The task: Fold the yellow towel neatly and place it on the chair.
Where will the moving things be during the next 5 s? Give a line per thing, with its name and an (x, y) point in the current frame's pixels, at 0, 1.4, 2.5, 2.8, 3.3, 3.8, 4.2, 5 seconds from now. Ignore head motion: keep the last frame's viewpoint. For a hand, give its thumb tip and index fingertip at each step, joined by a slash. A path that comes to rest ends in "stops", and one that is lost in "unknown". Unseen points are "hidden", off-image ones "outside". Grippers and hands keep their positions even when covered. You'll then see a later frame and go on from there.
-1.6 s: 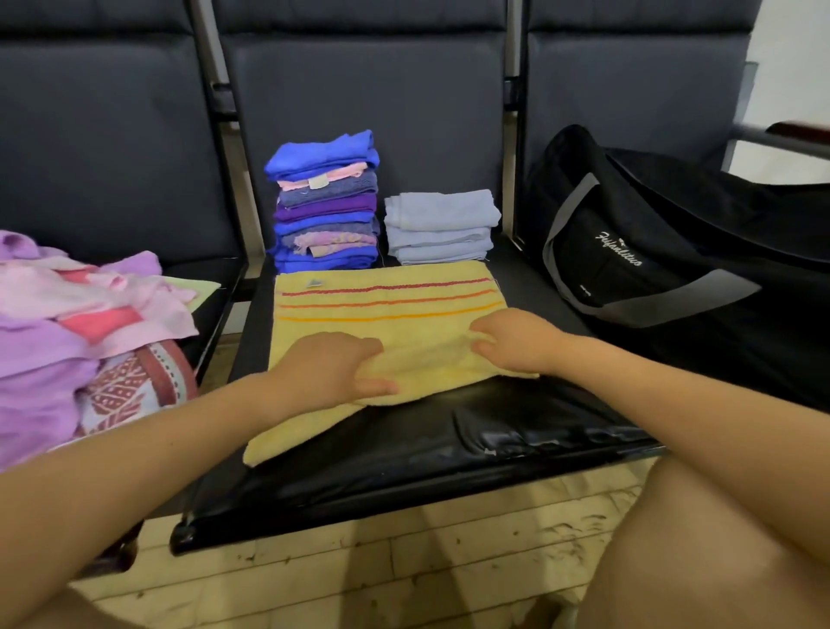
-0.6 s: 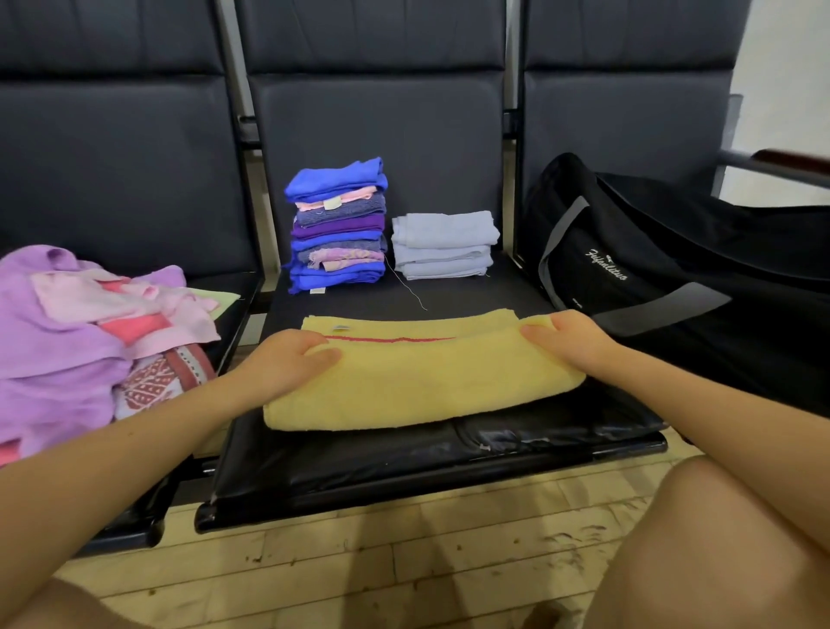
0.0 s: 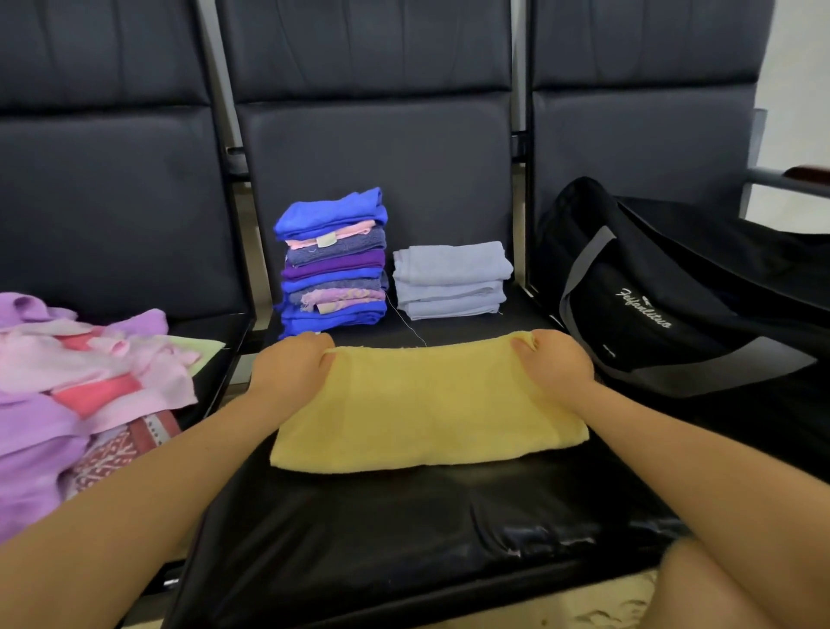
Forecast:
yellow striped towel: (428, 405) (379, 418) (413, 417) (389, 429) (385, 421) (385, 399) (374, 383) (443, 232)
left hand: (327, 344)/(329, 348) (345, 408)/(349, 391) (362, 411)/(370, 391) (344, 386)/(353, 386) (351, 397)/(352, 407) (349, 368)/(362, 388) (352, 329)/(354, 337) (416, 234)/(384, 206)
right hand: (521, 337)/(537, 360) (393, 379)/(393, 386) (439, 357)/(451, 364) (395, 391)/(388, 397) (390, 409)/(416, 425) (374, 375)/(370, 380) (375, 363)/(370, 371) (480, 198)/(492, 186)

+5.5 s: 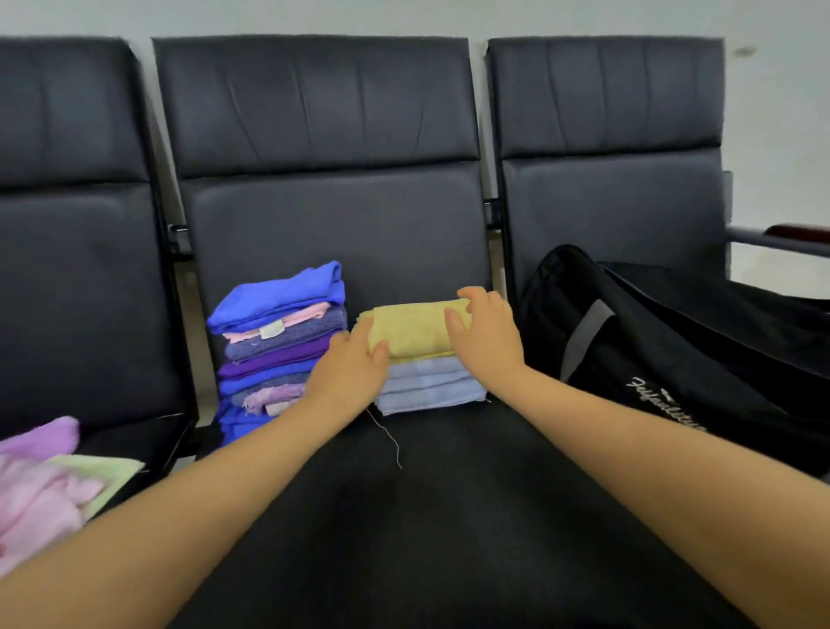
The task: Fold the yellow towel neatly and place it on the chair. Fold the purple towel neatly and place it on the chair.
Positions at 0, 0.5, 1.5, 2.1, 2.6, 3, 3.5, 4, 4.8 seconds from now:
left hand: (381, 339)/(371, 315) outside outside outside outside unknown
right hand: (449, 307)/(460, 292) (80, 566)/(89, 590) outside outside (15, 552)/outside (181, 327)/(175, 345) (443, 445)/(476, 447) (413, 509)/(438, 546) (404, 397)/(403, 391)

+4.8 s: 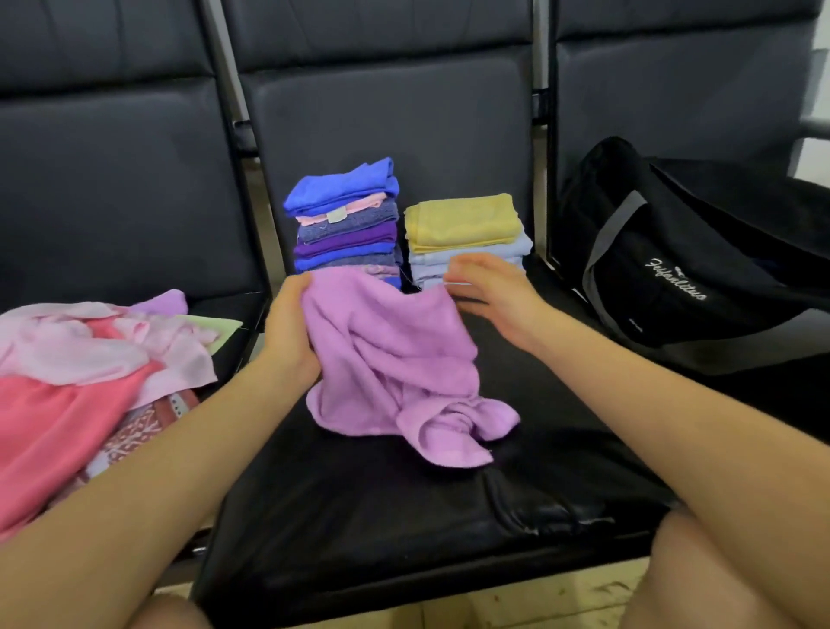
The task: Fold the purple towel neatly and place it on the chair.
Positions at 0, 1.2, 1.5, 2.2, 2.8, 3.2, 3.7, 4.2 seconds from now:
purple towel: (396, 363) (399, 394) (361, 385) (390, 407) (395, 380) (414, 406) (424, 399) (410, 374)
left hand: (322, 277)/(344, 281) (383, 300)/(389, 312) (289, 266)/(310, 278) (315, 354)/(325, 369) (288, 321)/(313, 329) (368, 377)/(352, 405) (396, 349)/(391, 358) (317, 314)/(318, 325)
right hand: (448, 268)/(448, 264) (424, 352)/(438, 378) (379, 357)/(413, 361) (371, 348)/(394, 366) (471, 301)/(466, 301) (470, 371)/(477, 375) (481, 353)/(482, 353) (480, 306)/(469, 286)

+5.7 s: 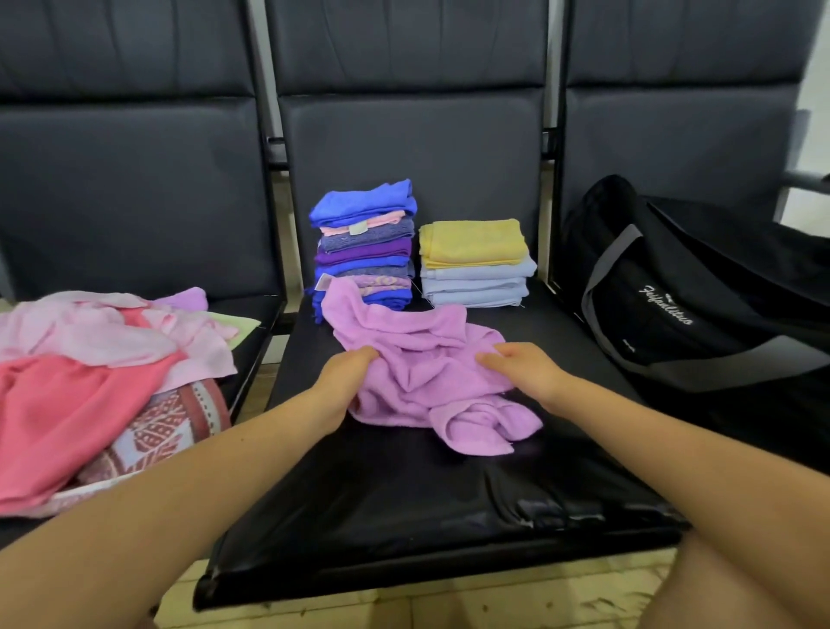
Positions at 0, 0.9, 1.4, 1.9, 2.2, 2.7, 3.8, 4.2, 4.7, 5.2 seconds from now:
purple towel: (425, 371) (416, 390) (411, 387) (414, 352) (424, 376) (421, 433) (414, 419) (412, 421) (408, 410) (401, 437)
left hand: (380, 350)/(382, 361) (358, 367)/(341, 367) (362, 398)/(361, 406) (340, 274)/(355, 275) (319, 289)/(329, 271) (303, 399)/(301, 404) (396, 466)/(388, 467) (367, 435)/(374, 426) (393, 418)/(390, 448) (317, 362)/(318, 376)
right hand: (478, 360)/(498, 372) (463, 351)/(482, 377) (453, 420)/(461, 427) (517, 303)/(498, 305) (560, 261)/(553, 280) (559, 430)/(550, 431) (459, 516)/(454, 478) (448, 433)/(443, 435) (440, 436)/(462, 444) (453, 352)/(456, 362)

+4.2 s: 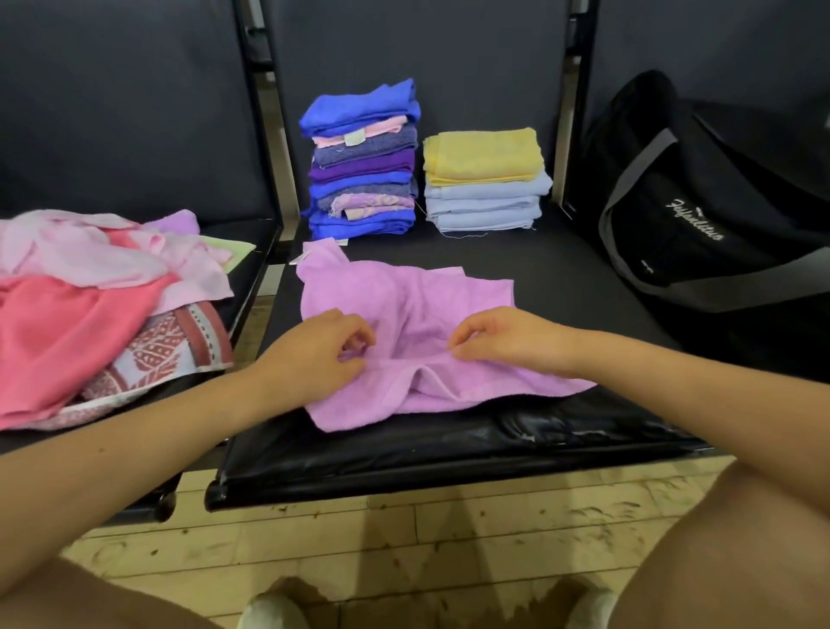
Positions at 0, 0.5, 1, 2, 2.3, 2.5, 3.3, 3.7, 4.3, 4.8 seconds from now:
purple towel: (415, 342) (411, 330) (404, 360) (410, 362) (407, 362) (417, 359) (419, 341) (414, 325) (423, 298) (425, 310)
left hand: (369, 355)/(375, 347) (395, 338)/(392, 367) (315, 283)/(317, 299) (324, 308)/(323, 310) (368, 262)/(350, 281) (375, 249)/(370, 264) (392, 336)/(383, 348) (363, 303)/(348, 309) (352, 216)/(350, 228) (353, 241)/(349, 232)
right hand: (452, 354)/(447, 356) (443, 355)/(466, 363) (458, 275)/(462, 286) (538, 242)/(535, 247) (525, 248)/(518, 256) (535, 231)/(530, 239) (447, 343)/(457, 349) (478, 303)/(489, 305) (515, 229)/(529, 233) (510, 241)/(524, 243)

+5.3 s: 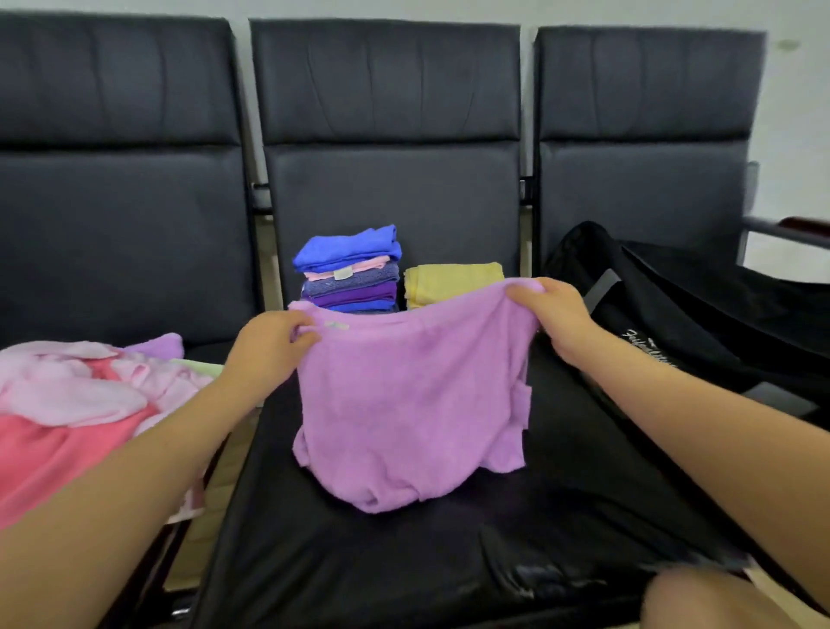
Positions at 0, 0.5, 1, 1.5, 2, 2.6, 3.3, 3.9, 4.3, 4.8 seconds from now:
purple towel: (412, 396) (397, 316) (433, 491) (434, 509) (429, 492) (428, 486) (428, 476) (429, 480) (418, 489) (414, 486)
left hand: (315, 328)/(308, 333) (192, 119)/(207, 130) (287, 324)/(292, 331) (299, 363)/(303, 367) (310, 366)/(297, 343) (307, 452)/(287, 479) (337, 465)/(330, 488) (312, 500)/(317, 458) (261, 601)/(286, 590) (306, 516)/(295, 470)
right hand: (510, 289)/(508, 298) (537, 152)/(540, 160) (520, 331)/(525, 332) (502, 371)/(517, 375) (498, 351)/(512, 339) (386, 461)/(382, 469) (387, 551)/(380, 526) (394, 554)/(398, 534) (395, 552)/(404, 535) (399, 593)/(410, 564)

